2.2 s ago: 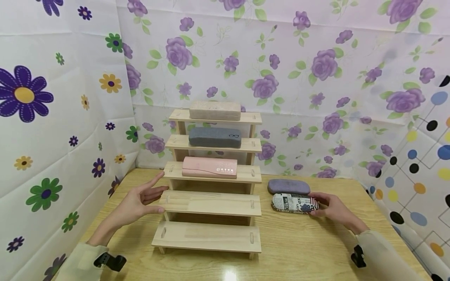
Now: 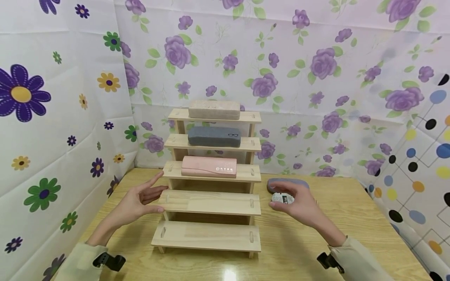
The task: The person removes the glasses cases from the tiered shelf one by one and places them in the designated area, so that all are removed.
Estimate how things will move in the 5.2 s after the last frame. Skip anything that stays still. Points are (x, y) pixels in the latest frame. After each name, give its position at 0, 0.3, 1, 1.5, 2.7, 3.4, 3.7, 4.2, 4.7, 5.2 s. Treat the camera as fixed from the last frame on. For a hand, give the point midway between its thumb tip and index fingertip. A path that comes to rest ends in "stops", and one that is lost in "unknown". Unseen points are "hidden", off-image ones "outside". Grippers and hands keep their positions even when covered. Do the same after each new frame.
pink glasses case: (209, 166) (209, 166) (209, 166) (209, 167) (214, 168) (216, 169) (216, 169) (217, 170) (218, 170) (223, 169)
right hand: (266, 192) (256, 184) (237, 172) (226, 166) (225, 169) (227, 170) (227, 170) (227, 169) (229, 167) (234, 166)

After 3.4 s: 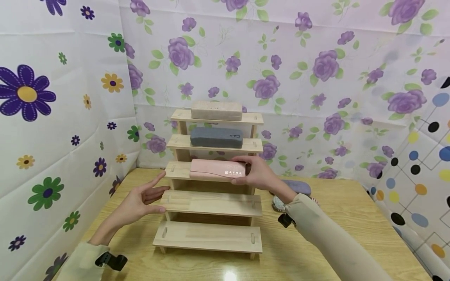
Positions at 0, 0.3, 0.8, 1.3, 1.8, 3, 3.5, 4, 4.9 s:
pink glasses case: (218, 170) (218, 170) (219, 170) (220, 170) (225, 170) (240, 176) (251, 182) (267, 190) (299, 202)
right hand: (229, 171) (229, 171) (229, 170) (231, 168) (236, 167) (253, 175) (264, 180) (279, 188) (310, 199)

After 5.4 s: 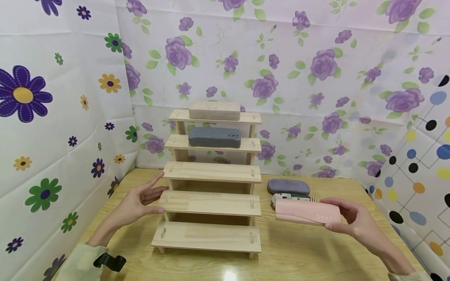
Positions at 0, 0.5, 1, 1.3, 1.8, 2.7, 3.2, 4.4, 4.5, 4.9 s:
pink glasses case: (308, 212) (305, 221) (305, 224) (304, 224) (303, 224) (303, 225) (303, 225) (302, 222) stops
right hand: (318, 208) (315, 217) (313, 219) (312, 219) (310, 219) (308, 223) (311, 223) (313, 220) stops

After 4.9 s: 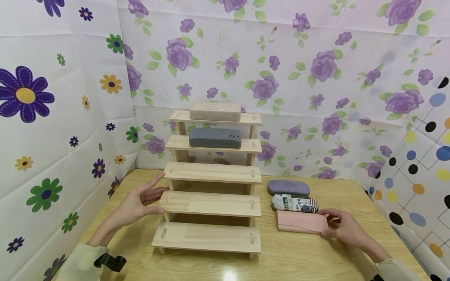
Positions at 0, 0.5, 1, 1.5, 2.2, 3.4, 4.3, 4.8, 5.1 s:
right hand: (312, 220) (313, 220) (315, 213) (298, 201) (275, 175) (233, 137) (235, 137) (229, 137) (231, 137)

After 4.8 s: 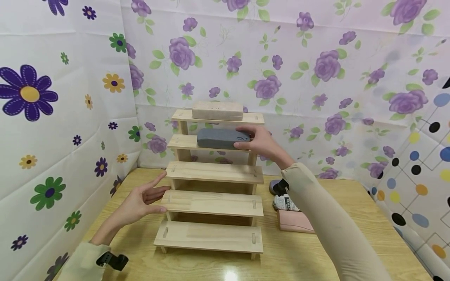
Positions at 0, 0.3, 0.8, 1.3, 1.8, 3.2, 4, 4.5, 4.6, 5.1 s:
blue-grey glasses case: (224, 139) (224, 139) (224, 138) (225, 140) (226, 139) (240, 153) (254, 173) (268, 187) (271, 190) (293, 205)
right hand: (232, 136) (233, 137) (232, 137) (233, 138) (235, 135) (249, 152) (264, 172) (278, 185) (281, 187) (302, 200)

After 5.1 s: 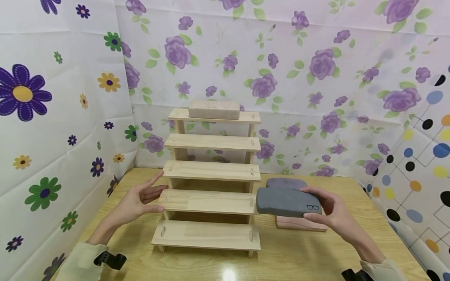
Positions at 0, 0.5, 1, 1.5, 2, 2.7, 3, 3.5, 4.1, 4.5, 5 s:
blue-grey glasses case: (289, 203) (305, 216) (311, 229) (311, 237) (309, 240) stops
right hand: (298, 198) (313, 211) (316, 222) (317, 229) (314, 231) (314, 235) (313, 235) (313, 235) (313, 235) (312, 224) (293, 203)

